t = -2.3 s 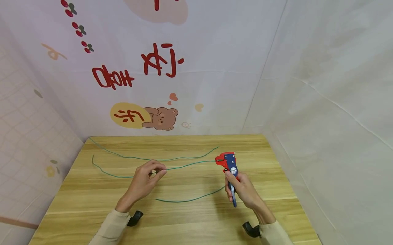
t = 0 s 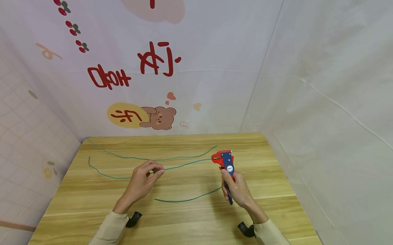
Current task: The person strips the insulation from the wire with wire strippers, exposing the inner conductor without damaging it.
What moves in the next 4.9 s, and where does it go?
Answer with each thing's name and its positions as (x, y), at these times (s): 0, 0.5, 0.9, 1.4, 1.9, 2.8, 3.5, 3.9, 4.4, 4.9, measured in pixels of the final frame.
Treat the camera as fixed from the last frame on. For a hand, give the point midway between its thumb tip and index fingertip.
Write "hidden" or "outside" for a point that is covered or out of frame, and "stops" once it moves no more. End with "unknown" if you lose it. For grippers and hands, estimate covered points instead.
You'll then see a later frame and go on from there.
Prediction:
red and blue wire stripper: (229, 168) (230, 167) (230, 166) (230, 166) (231, 166) (231, 166) (232, 166) (232, 166) (233, 166) (246, 162)
right hand: (223, 181) (223, 179) (223, 179) (224, 178) (224, 178) (225, 177) (226, 177) (226, 177) (227, 177) (239, 170)

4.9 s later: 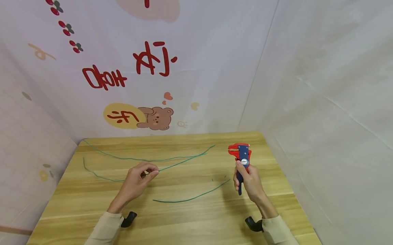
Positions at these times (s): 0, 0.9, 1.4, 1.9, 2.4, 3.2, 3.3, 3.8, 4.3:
red and blue wire stripper: (244, 161) (254, 162) (261, 161) (262, 161) (259, 162) (258, 163) stops
long green wire: (147, 173) (152, 175) stops
left hand: (157, 174) (166, 176) (171, 172) (175, 170) (178, 167) stops
right hand: (237, 170) (244, 168) (253, 167) (253, 167) (251, 168) (250, 169) stops

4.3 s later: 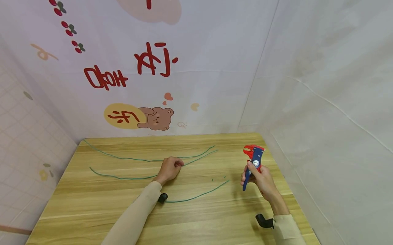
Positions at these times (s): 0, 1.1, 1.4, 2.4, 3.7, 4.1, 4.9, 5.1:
left hand: (181, 167) (180, 165) (184, 167) (196, 188) (197, 200) (196, 200) (194, 196) (193, 194)

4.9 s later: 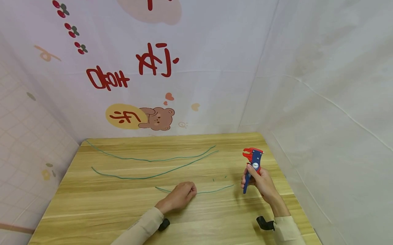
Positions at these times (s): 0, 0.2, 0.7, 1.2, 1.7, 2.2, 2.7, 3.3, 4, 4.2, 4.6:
red and blue wire stripper: (254, 165) (254, 165) (251, 165) (249, 165) (245, 166) (240, 168) (237, 169) (236, 170) stops
short green wire: (194, 193) (192, 191) (185, 182) (180, 175) (175, 170) stops
left hand: (196, 195) (194, 193) (189, 184) (183, 177) (179, 172) stops
right hand: (247, 172) (246, 172) (244, 172) (242, 172) (238, 174) (233, 177) (231, 178) (229, 180) stops

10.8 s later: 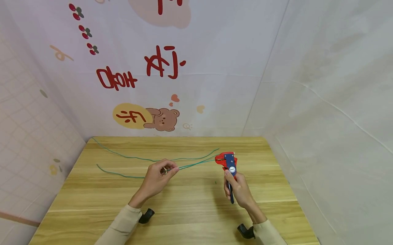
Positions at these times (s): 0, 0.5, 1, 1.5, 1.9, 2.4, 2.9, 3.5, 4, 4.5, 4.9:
red and blue wire stripper: (232, 169) (232, 170) (236, 168) (244, 167) (243, 168) (245, 169) (245, 171) (247, 172) (249, 173) (251, 174) (252, 174)
short green wire: (173, 169) (174, 170) (171, 168) (166, 167) (166, 169) (170, 172) (172, 173) (176, 176) (179, 176) (182, 175) (185, 173)
left hand: (177, 171) (177, 171) (174, 169) (169, 169) (169, 171) (173, 174) (176, 174) (181, 178) (183, 177) (187, 177) (189, 174)
right hand: (226, 180) (226, 181) (230, 178) (237, 176) (236, 176) (238, 178) (237, 178) (238, 178) (241, 179) (244, 180) (245, 179)

